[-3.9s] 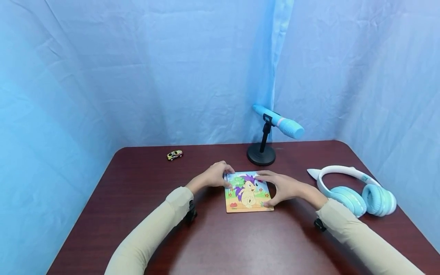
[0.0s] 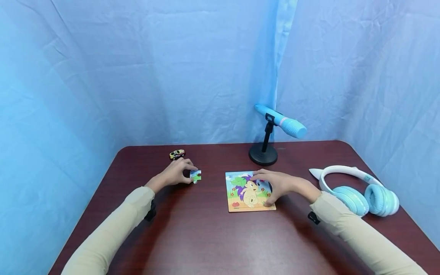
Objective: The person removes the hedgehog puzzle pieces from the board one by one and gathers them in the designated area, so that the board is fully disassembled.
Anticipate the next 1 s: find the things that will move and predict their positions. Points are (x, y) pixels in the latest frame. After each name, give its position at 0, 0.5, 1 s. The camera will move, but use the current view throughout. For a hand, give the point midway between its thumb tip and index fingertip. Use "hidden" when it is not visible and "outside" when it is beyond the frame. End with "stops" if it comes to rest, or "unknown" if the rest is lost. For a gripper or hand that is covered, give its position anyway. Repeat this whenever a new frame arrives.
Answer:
left hand: (199, 174) (209, 172) (240, 177)

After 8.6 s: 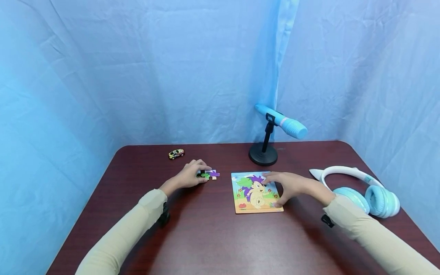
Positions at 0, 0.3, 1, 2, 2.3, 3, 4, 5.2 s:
left hand: (213, 174) (214, 173) (215, 173) (269, 180) (275, 181) stops
right hand: (269, 194) (274, 194) (278, 193) (281, 189) (282, 188) (284, 194) (283, 190) (284, 194)

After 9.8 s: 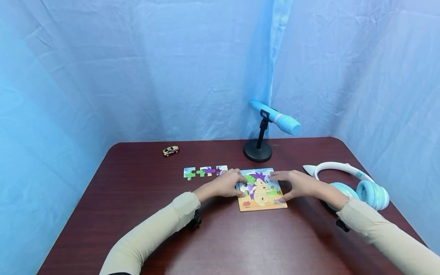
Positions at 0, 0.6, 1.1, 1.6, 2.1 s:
puzzle piece with flower and purple spikes: (247, 187) (247, 187) (248, 186) (244, 183) (218, 182)
left hand: (251, 188) (251, 187) (252, 187) (249, 184) (220, 182)

